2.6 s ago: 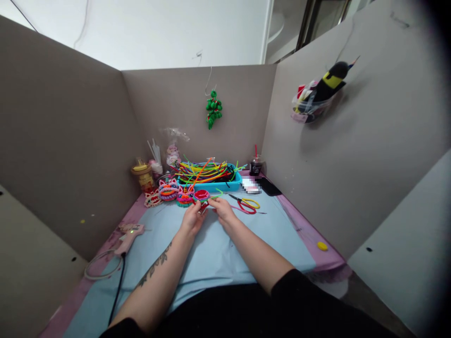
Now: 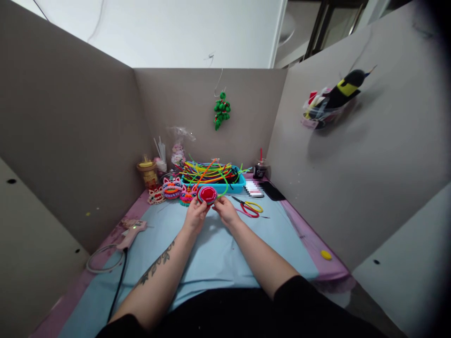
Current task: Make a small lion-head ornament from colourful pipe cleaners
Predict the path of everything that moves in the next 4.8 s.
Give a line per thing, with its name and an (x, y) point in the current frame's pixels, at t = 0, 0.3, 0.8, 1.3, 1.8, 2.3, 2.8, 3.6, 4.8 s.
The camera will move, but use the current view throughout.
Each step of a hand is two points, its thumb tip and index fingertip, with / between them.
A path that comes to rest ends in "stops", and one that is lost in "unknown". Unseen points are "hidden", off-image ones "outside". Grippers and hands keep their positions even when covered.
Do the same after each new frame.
left hand: (206, 201)/(203, 195) (202, 198)/(200, 198) (201, 200)/(203, 200) (200, 200)/(203, 198) (204, 201)/(197, 195) (203, 200)/(197, 199) (198, 201)/(193, 200) (200, 201)/(197, 201) (202, 202)/(198, 200)

